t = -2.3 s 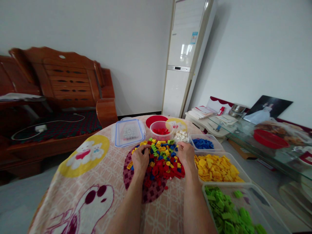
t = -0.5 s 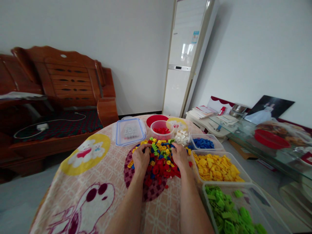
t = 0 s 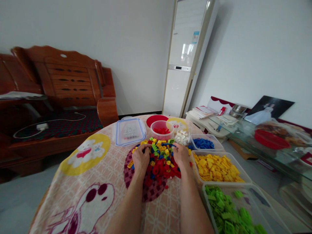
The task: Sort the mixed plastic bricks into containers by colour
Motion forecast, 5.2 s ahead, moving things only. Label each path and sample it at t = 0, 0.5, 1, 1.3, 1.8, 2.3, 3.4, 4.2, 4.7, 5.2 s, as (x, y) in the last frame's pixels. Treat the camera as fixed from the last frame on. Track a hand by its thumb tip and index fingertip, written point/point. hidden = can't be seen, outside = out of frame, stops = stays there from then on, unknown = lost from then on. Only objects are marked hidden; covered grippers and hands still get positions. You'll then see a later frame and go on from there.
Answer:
blue plastic brick: hidden hidden hidden (176, 149) (188, 144) hidden hidden hidden hidden hidden
right hand: (174, 147)/(173, 144) (181, 144)/(178, 141) (175, 150)/(172, 151) (177, 148)/(174, 150) (187, 143)/(184, 139) (170, 148)/(169, 153) (179, 146)/(176, 146) (193, 143)/(196, 138) (182, 144)/(179, 142) (178, 149)/(174, 151)

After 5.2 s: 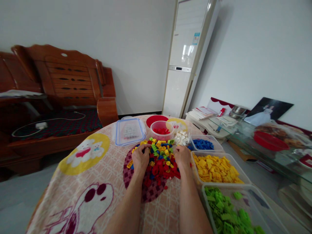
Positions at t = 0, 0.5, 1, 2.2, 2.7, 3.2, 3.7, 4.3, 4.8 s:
right hand: (177, 150)/(174, 151) (195, 145)/(201, 138) (180, 156)/(180, 157) (180, 150)/(176, 149) (182, 160)/(178, 157) (188, 146)/(185, 145) (180, 153)/(176, 155) (173, 159)/(173, 161) (177, 160)/(174, 160)

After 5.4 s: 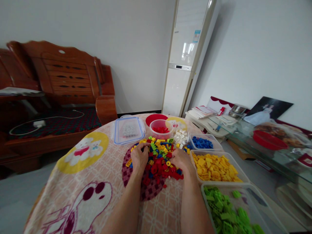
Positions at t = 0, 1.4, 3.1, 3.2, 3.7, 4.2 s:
pile of mixed plastic bricks: (160, 158) (160, 158) (154, 156) (152, 156) (157, 158) (157, 158)
left hand: (146, 147)/(150, 144) (146, 147)/(150, 144) (178, 170)/(182, 169) (173, 160)/(178, 159) (139, 144)/(141, 139) (130, 145)/(133, 141)
right hand: (173, 161)/(173, 161) (165, 161)/(168, 164) (189, 140)/(186, 138) (188, 141)/(185, 138) (172, 161)/(173, 167) (175, 164)/(174, 163)

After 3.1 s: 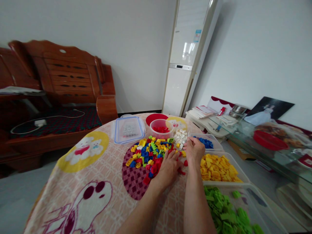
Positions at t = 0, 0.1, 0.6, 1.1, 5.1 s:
left hand: (178, 169)/(182, 169) (173, 160)/(178, 159) (139, 144)/(141, 139) (130, 145)/(133, 140) (140, 147)/(143, 144)
right hand: (189, 140)/(186, 138) (188, 141)/(185, 138) (172, 161)/(173, 167) (175, 164)/(174, 163) (188, 141)/(190, 137)

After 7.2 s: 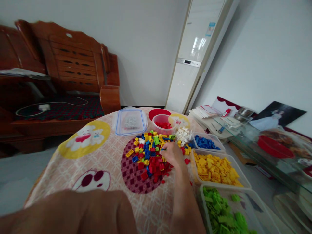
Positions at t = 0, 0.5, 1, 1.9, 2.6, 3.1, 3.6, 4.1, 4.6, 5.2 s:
blue plastic brick: hidden hidden hidden hidden hidden hidden hidden (149, 153) (160, 149) hidden
right hand: (163, 151)/(163, 149) (196, 140)/(202, 137) (147, 151)/(147, 149) (196, 141)/(206, 138) (138, 155)/(134, 151) (162, 153)/(155, 150) (152, 149)/(148, 142) (148, 155)/(144, 154) (157, 151)/(153, 149) (197, 140)/(207, 138)

